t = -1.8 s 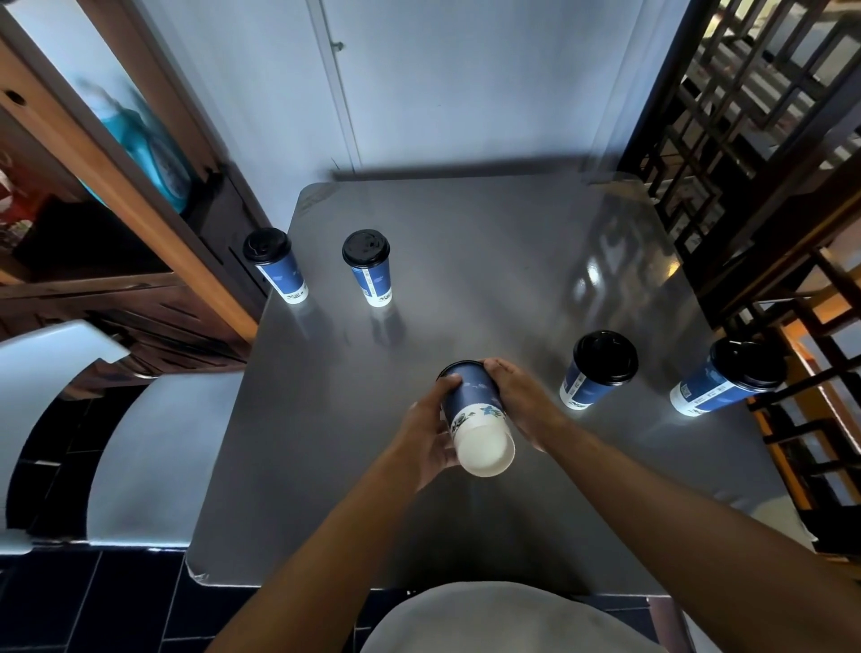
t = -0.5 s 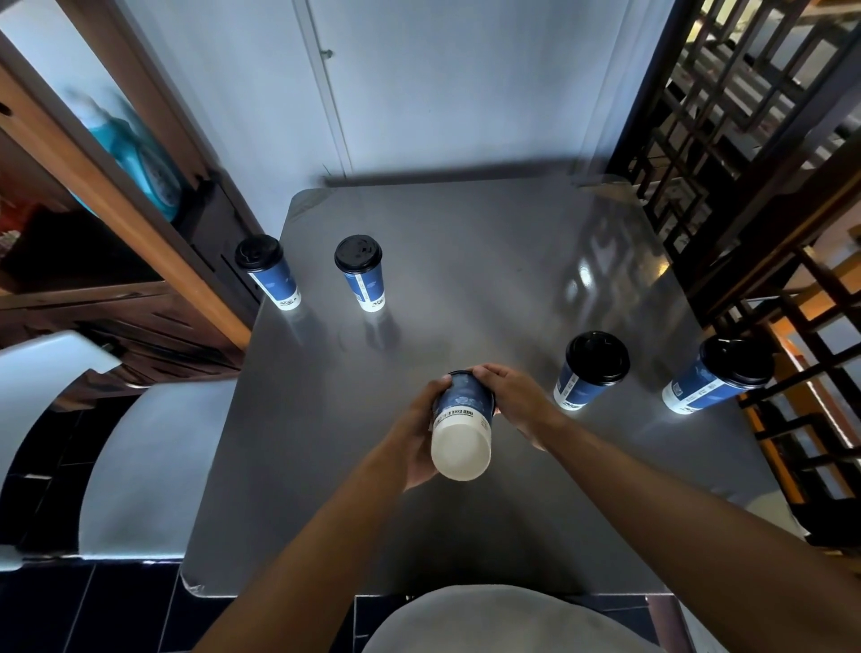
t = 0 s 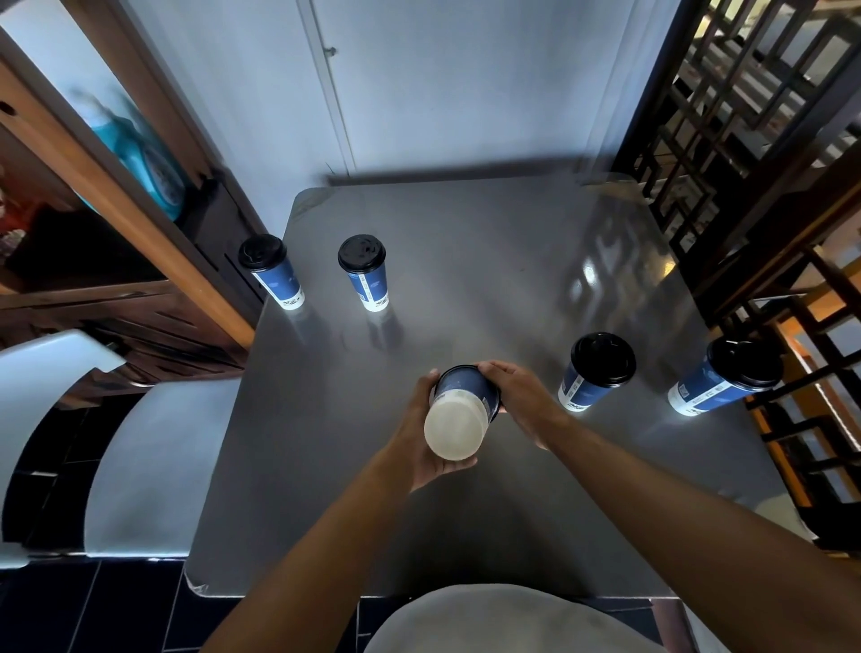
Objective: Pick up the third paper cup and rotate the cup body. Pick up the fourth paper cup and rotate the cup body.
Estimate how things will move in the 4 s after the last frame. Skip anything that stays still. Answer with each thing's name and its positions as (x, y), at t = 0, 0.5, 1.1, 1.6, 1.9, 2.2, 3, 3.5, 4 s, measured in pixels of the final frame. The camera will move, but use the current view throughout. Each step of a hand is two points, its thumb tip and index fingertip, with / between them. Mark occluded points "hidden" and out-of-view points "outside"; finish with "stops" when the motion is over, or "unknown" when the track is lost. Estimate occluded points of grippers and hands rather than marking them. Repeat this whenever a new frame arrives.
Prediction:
blue and white paper cup with black lid: (461, 409) (462, 407) (453, 415) (457, 432) (453, 398) (471, 338) (486, 265) stops
left hand: (445, 378)/(472, 417) (438, 384)/(471, 395) (447, 385)/(474, 397) (459, 384)/(471, 407) (452, 373)/(452, 371) (462, 344)/(463, 331) (477, 285)/(473, 262) (475, 294)/(451, 265) (484, 349)/(471, 329)
right hand: (479, 366)/(465, 374) (480, 365)/(467, 380) (473, 365)/(459, 382) (471, 362)/(459, 366) (462, 361)/(464, 349) (479, 350)/(488, 301) (487, 284)/(499, 249) (505, 292)/(515, 253) (577, 308)/(582, 291)

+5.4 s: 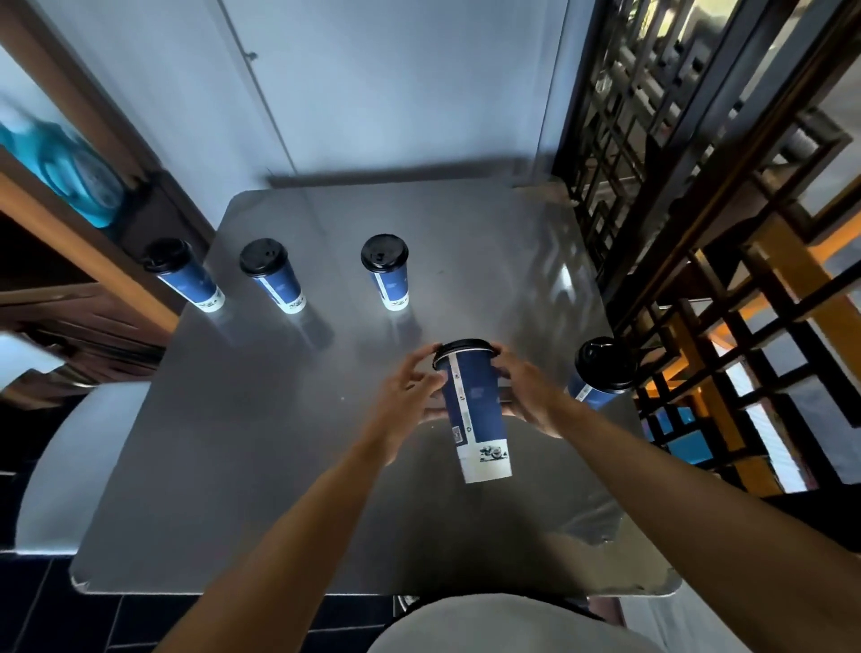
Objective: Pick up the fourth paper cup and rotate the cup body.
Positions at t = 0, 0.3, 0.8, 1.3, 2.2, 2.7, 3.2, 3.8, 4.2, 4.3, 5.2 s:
blue and white paper cup with black lid: (475, 409) (476, 408) (470, 409) (459, 442) (473, 449) (460, 471) (458, 479) (459, 439) (477, 424) (475, 425) (465, 416)
left hand: (445, 380)/(443, 351) (445, 378)/(447, 359) (438, 382)/(447, 377) (465, 392)/(467, 410) (492, 477)/(468, 416) (491, 486)/(467, 440) (484, 473)/(474, 437) (449, 384)/(458, 393) (458, 393)/(455, 405) (457, 394)/(455, 407) (451, 385)/(460, 407)
right hand: (490, 361)/(471, 357) (484, 366)/(467, 383) (479, 369)/(460, 401) (479, 381)/(473, 402) (475, 408)/(478, 404) (436, 422)/(449, 425) (437, 435)/(445, 428) (464, 386)/(459, 379) (484, 386)/(461, 403) (484, 386)/(458, 401) (472, 372)/(463, 385)

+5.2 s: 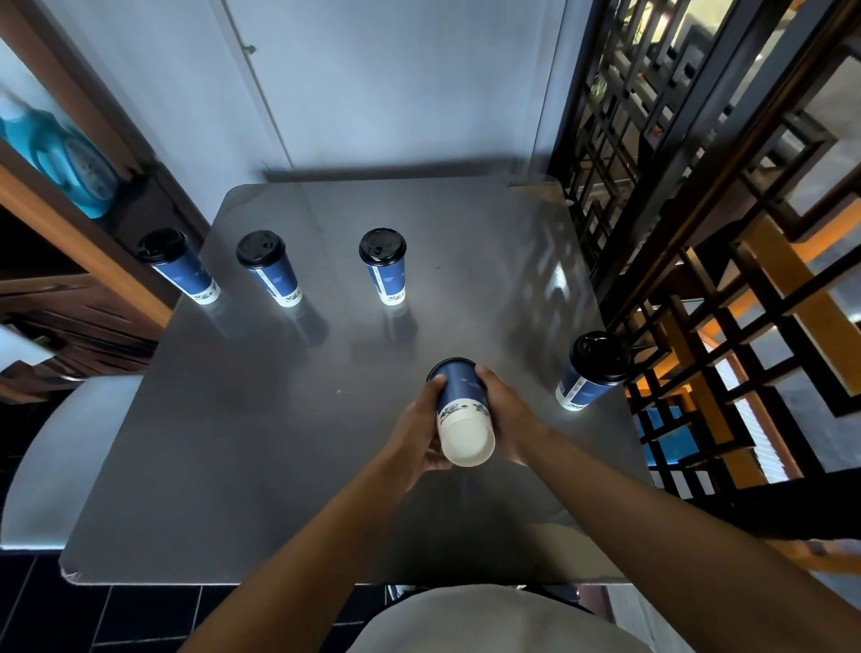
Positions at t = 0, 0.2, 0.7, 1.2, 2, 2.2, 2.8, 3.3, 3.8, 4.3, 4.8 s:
blue and white paper cup with black lid: (461, 408) (456, 420) (455, 406) (453, 406) (448, 402) (454, 413) (453, 408) (447, 403) (451, 412) (453, 378) (474, 266)
left hand: (449, 376)/(457, 399) (451, 379)/(442, 392) (446, 374)/(454, 400) (446, 378)/(466, 405) (442, 370)/(461, 404) (452, 374)/(452, 407) (454, 372)/(453, 398) (431, 381)/(458, 408) (434, 386)/(456, 401) (439, 367)/(426, 364) (469, 291)/(458, 261)
right hand: (469, 364)/(460, 378) (461, 368)/(455, 377) (470, 369)/(456, 379) (470, 368)/(457, 379) (468, 362)/(455, 373) (466, 362)/(455, 375) (464, 360)/(457, 379) (469, 365)/(458, 383) (466, 363)/(459, 378) (458, 371)/(454, 362) (480, 287)/(492, 250)

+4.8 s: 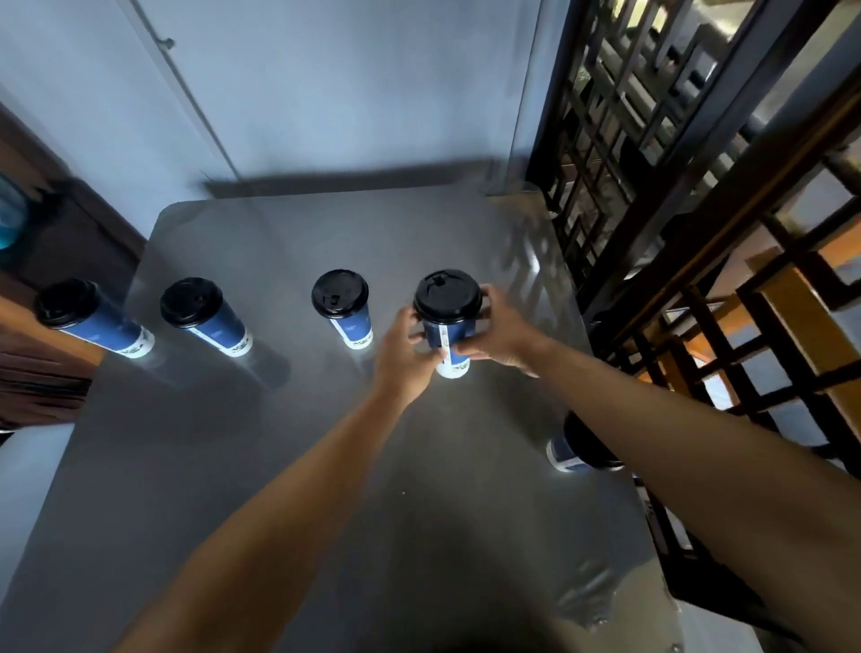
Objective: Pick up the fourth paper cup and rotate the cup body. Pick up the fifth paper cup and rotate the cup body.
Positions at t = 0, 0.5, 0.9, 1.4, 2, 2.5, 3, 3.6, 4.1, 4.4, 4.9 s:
blue and white paper cup with black lid: (448, 320) (463, 300) (457, 301) stops
blue and white paper cup with black lid: (581, 446) (581, 446) (581, 446) (581, 446) (593, 438) (578, 466) (541, 474) (522, 509) (523, 509) (512, 509) (515, 503)
left hand: (443, 353)/(429, 314) (452, 326)/(436, 293) (443, 333)/(429, 300) (449, 406)/(448, 384) (588, 485)/(579, 403) (586, 471)/(561, 407) (519, 456)/(527, 460) (552, 516)/(509, 437) (553, 555)/(520, 486) (558, 555)/(513, 487) (544, 547)/(520, 496)
right hand: (457, 353)/(469, 300) (463, 327)/(465, 288) (471, 335)/(466, 291) (541, 328)/(547, 298) (633, 461)/(635, 422) (618, 463)/(604, 417) (574, 451)/(532, 467) (573, 464)/(549, 456) (535, 478)/(527, 466) (503, 491)/(518, 479) (506, 483)/(512, 464)

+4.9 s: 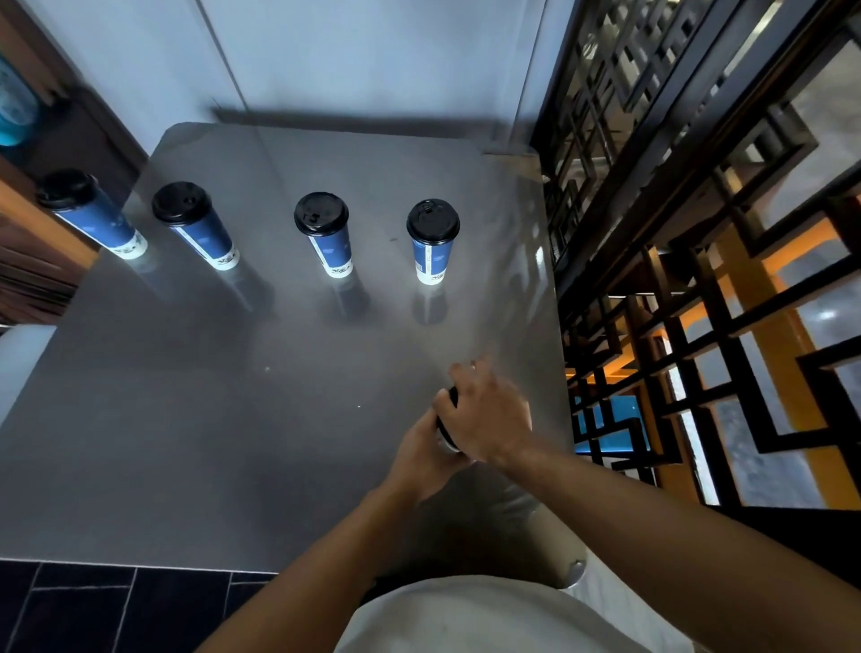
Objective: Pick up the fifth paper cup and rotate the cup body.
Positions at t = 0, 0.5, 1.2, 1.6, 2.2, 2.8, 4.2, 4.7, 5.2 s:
blue and white paper cup with black lid: (455, 421) (457, 420) (471, 402) (467, 406) (461, 415) (458, 395) (452, 402) stops
left hand: (472, 457)/(460, 414) (479, 457)/(465, 415) (449, 360)/(456, 366) (435, 373)/(455, 402) (459, 369)/(463, 408) (444, 360)/(467, 416) (457, 371)/(463, 396) (472, 376)/(451, 389) (464, 367)/(468, 392)
right hand: (441, 388)/(454, 380) (454, 379)/(454, 367) (478, 354)/(461, 370) (474, 364)/(459, 377) (473, 365)/(457, 370) (479, 352)/(458, 363) (477, 356)/(460, 361) (479, 353)/(461, 355) (478, 350)/(457, 349)

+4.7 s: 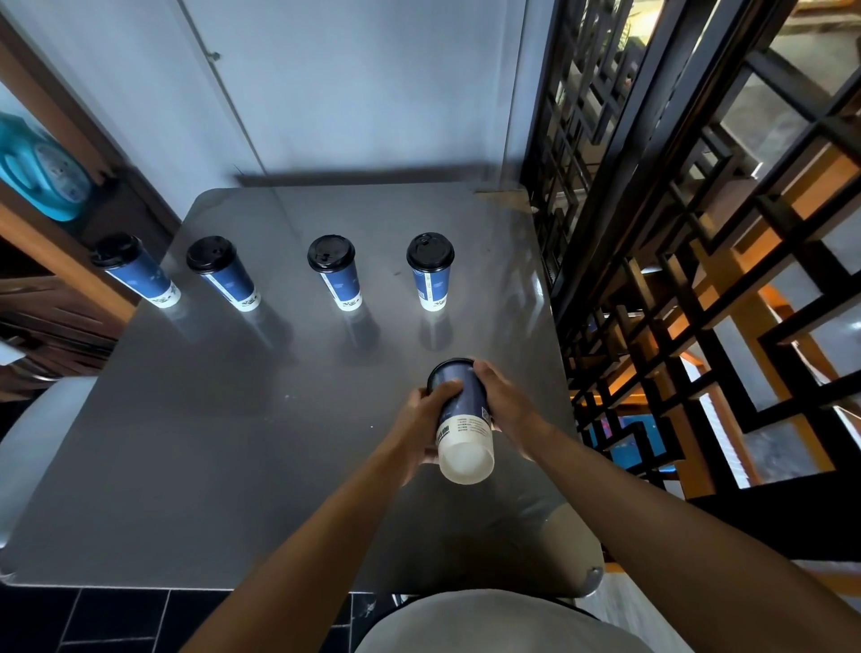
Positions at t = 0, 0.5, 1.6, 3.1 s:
blue and white paper cup with black lid: (461, 419) (460, 414) (464, 414) (530, 264)
left hand: (468, 380)/(454, 399) (460, 372)/(469, 400) (450, 379)/(454, 399) (518, 285)/(513, 256)
right hand: (476, 362)/(461, 367) (475, 359)/(457, 360) (473, 360)/(465, 369) (517, 285)/(537, 256)

